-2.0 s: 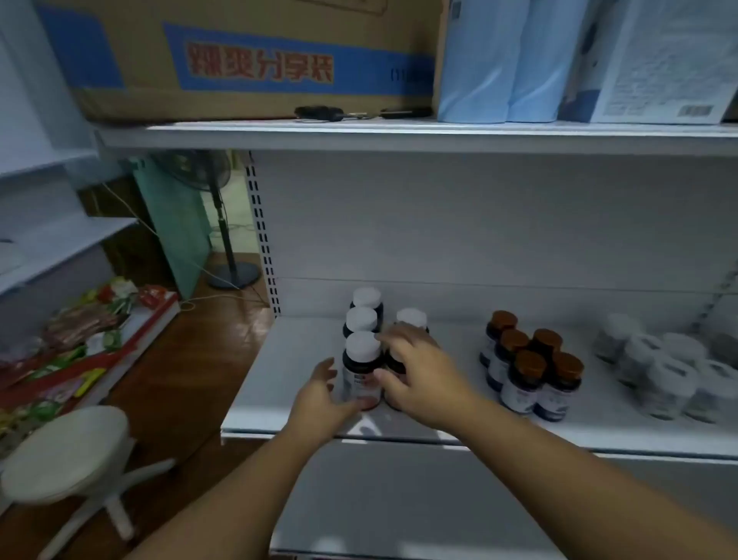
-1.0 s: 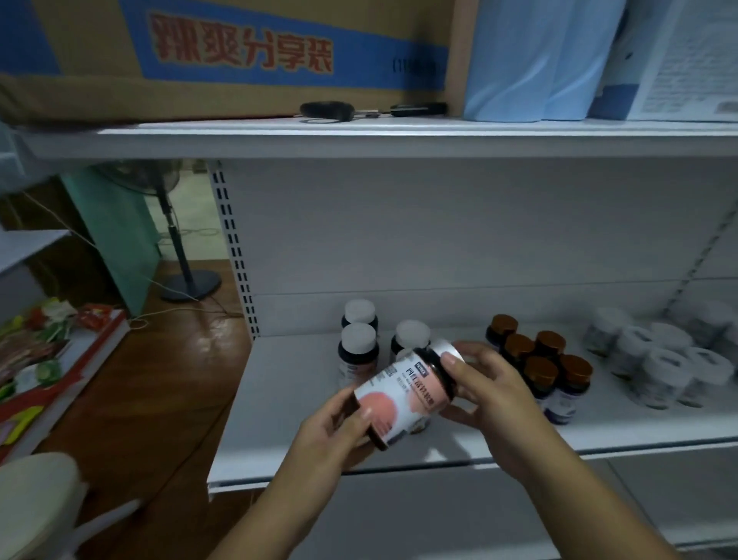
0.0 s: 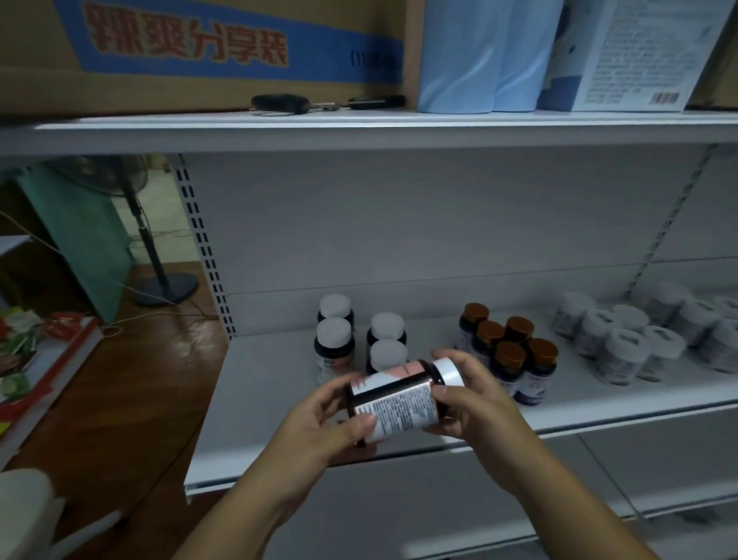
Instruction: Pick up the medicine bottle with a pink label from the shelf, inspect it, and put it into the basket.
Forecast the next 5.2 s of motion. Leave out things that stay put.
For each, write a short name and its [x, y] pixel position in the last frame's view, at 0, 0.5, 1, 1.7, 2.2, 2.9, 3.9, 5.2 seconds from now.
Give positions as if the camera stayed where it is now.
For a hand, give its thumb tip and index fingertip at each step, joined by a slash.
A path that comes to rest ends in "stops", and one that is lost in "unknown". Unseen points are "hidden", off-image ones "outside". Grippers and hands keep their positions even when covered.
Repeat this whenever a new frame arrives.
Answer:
pink-label medicine bottle with white cap: [402, 400] [422, 403] [437, 396] [445, 394] [437, 392] [449, 406] [340, 396] [343, 380]
pink-label medicine bottle with white cap: [389, 360] [389, 360] [389, 360] [389, 360] [389, 360] [389, 360] [389, 360] [418, 390]
left hand: [375, 424]/[371, 375] [398, 432]/[395, 387] [420, 432]/[404, 376] [432, 442]/[424, 369] [423, 442]/[417, 377] [453, 385]/[460, 419] [338, 419]/[336, 383] [373, 409]/[363, 393]
right hand: [431, 389]/[423, 356] [440, 407]/[439, 347] [451, 405]/[448, 361] [459, 374]/[450, 361] [452, 413]/[456, 355] [437, 334]/[444, 384] [333, 373]/[348, 351] [449, 350]/[451, 354]

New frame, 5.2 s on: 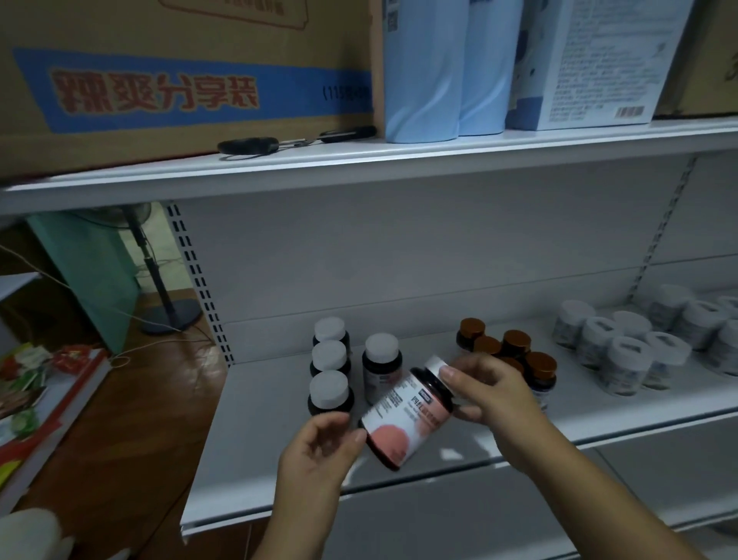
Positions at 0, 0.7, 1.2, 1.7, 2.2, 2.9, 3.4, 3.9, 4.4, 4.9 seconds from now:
pink-label medicine bottle with white cap: [409, 415] [426, 438] [428, 439] [422, 440] [417, 442] [405, 431] [420, 447] [447, 469] [430, 449] [391, 400]
left hand: [365, 437]/[355, 420] [413, 490]/[397, 414] [419, 500]/[399, 413] [417, 493]/[399, 414] [419, 490]/[391, 403] [404, 469]/[381, 408] [417, 487]/[412, 410] [437, 434]/[469, 481] [417, 474]/[441, 445] [358, 417]/[355, 387]
right hand: [439, 371]/[442, 375] [446, 387]/[446, 401] [441, 416]/[446, 401] [438, 419]/[442, 398] [439, 420]/[436, 401] [440, 430]/[420, 400] [386, 489]/[409, 409] [411, 381]/[421, 434] [412, 375]/[411, 389] [380, 377]/[396, 351]

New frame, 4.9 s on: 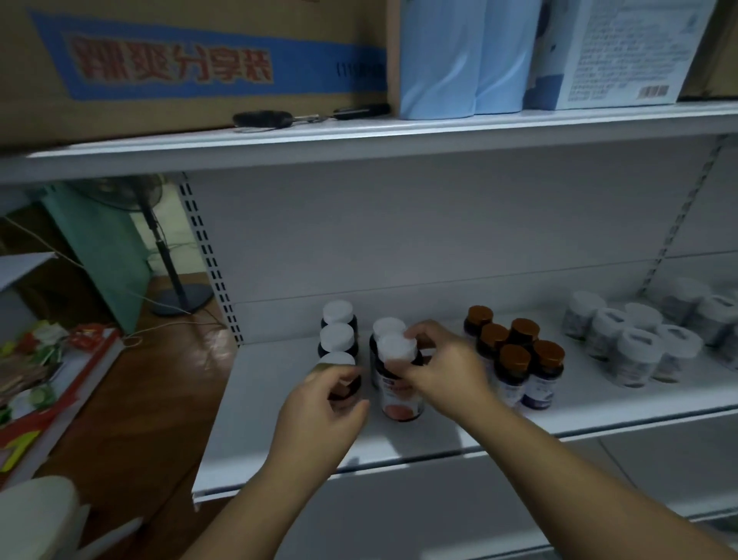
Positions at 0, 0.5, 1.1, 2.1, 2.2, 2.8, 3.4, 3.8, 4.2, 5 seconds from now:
pink-label medicine bottle with white cap: [338, 343] [338, 343] [333, 304] [440, 410] [434, 411] [431, 367] [437, 344] [435, 349] [430, 355] [432, 336]
left hand: [366, 397]/[364, 368] [333, 375]/[327, 346] [275, 350]/[277, 334] [423, 451]/[414, 401] [416, 462]/[404, 396] [412, 397]/[400, 343] [417, 392]/[400, 324] [424, 401]/[403, 336] [430, 401]/[426, 333] [425, 330]/[430, 341]
right hand: [389, 359]/[405, 334] [353, 326]/[362, 320] [328, 281]/[341, 261] [472, 412]/[454, 366] [462, 395]/[447, 375] [461, 333]/[446, 340] [480, 312]/[455, 316] [469, 331]/[453, 322] [431, 368]/[447, 321] [441, 270]/[420, 311]

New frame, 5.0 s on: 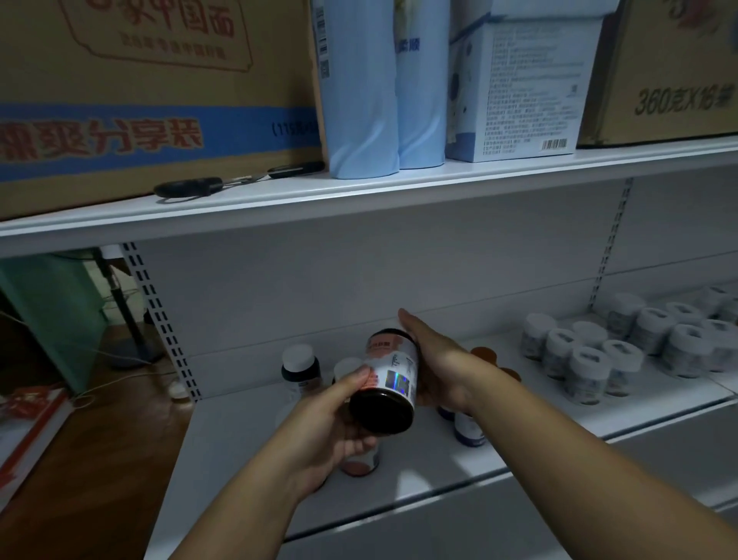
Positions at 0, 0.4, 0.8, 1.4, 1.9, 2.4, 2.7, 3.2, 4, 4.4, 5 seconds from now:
pink-label medicine bottle with white cap: [386, 379] [368, 358] [324, 340] [291, 360] [295, 377] [302, 389] stops
pink-label medicine bottle with white cap: [347, 371] [347, 371] [347, 371] [347, 371] [347, 371] [347, 371] [355, 370] [383, 364] [378, 387] stops
left hand: [375, 377]/[385, 384] [371, 394]/[350, 346] [325, 360]/[313, 330] [277, 346]/[285, 336] [281, 351]/[285, 367] [289, 376]/[286, 390] [276, 340]/[285, 338] [383, 409]/[365, 364] [376, 436]/[362, 387] [369, 414]/[371, 392] [357, 416]/[351, 380]
right hand: [392, 310]/[377, 351] [383, 298]/[362, 293] [313, 294]/[312, 284] [281, 335]/[291, 323] [284, 363]/[294, 349] [329, 342]/[321, 332] [341, 362]/[348, 349] [414, 324]/[405, 318] [401, 339]/[392, 328] [401, 336]/[389, 332] [412, 330]/[401, 333]

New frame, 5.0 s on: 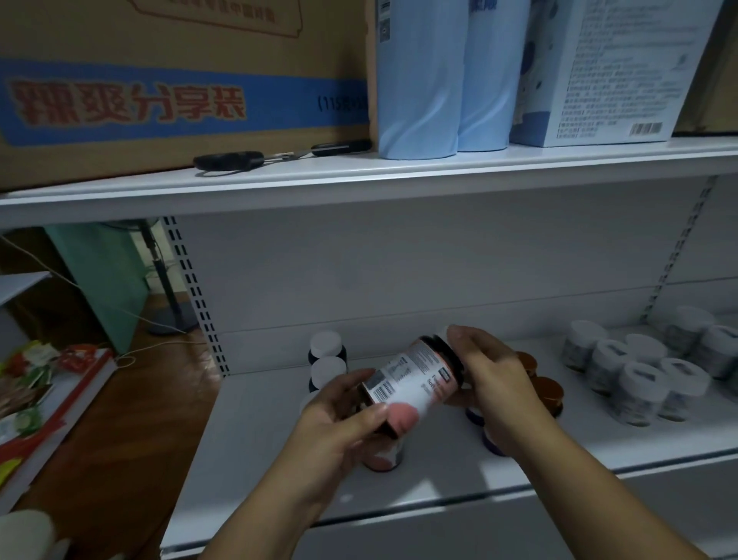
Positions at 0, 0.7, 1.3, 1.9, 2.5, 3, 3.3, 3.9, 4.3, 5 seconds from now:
pink-label medicine bottle with white cap: [413, 383] [417, 376] [407, 378] [415, 389] [395, 347] [372, 344] [368, 368] stops
pink-label medicine bottle with torn label: [326, 348] [326, 348] [326, 348] [326, 348] [326, 348] [326, 348] [326, 348] [326, 348] [325, 336] [385, 385]
left hand: [386, 416]/[381, 376] [374, 389]/[397, 382] [368, 381]/[390, 381] [382, 378]/[429, 425] [414, 389]/[385, 345] [312, 349]/[308, 333] [303, 357]/[301, 341] [290, 352]/[290, 337] [250, 340]/[264, 326] [381, 449]/[367, 383]
right hand: [450, 329]/[438, 332] [460, 333]/[434, 321] [438, 348]/[430, 316] [399, 306]/[412, 342] [403, 296]/[401, 279] [370, 333]/[373, 310] [368, 367]/[365, 348] [334, 321]/[334, 312] [320, 321]/[330, 308] [416, 346]/[407, 325]

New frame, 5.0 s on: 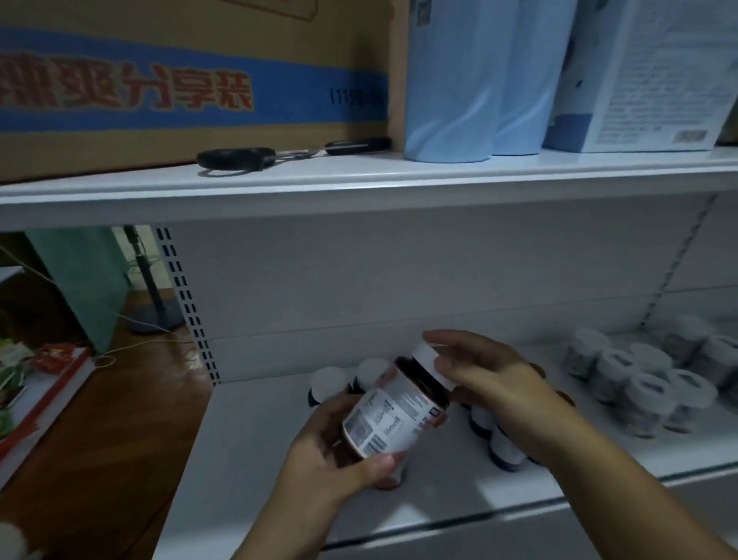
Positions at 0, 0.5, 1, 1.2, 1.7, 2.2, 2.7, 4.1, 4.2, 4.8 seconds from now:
pink-label medicine bottle with torn label: [399, 405] [401, 412] [394, 420] [394, 421] [398, 417] [409, 412] [594, 464] hidden hidden hidden
left hand: [398, 479]/[377, 401] [361, 423]/[419, 437] [378, 459]/[381, 413] [378, 452]/[383, 410] [361, 420]/[404, 425] [377, 438]/[387, 393] [619, 551]/[590, 453] unknown
right hand: [432, 362]/[421, 338] [428, 374]/[418, 348] [420, 381]/[412, 355] [415, 391]/[405, 342] [398, 368]/[414, 348] [453, 423]/[438, 346] [655, 453]/[621, 416] unknown

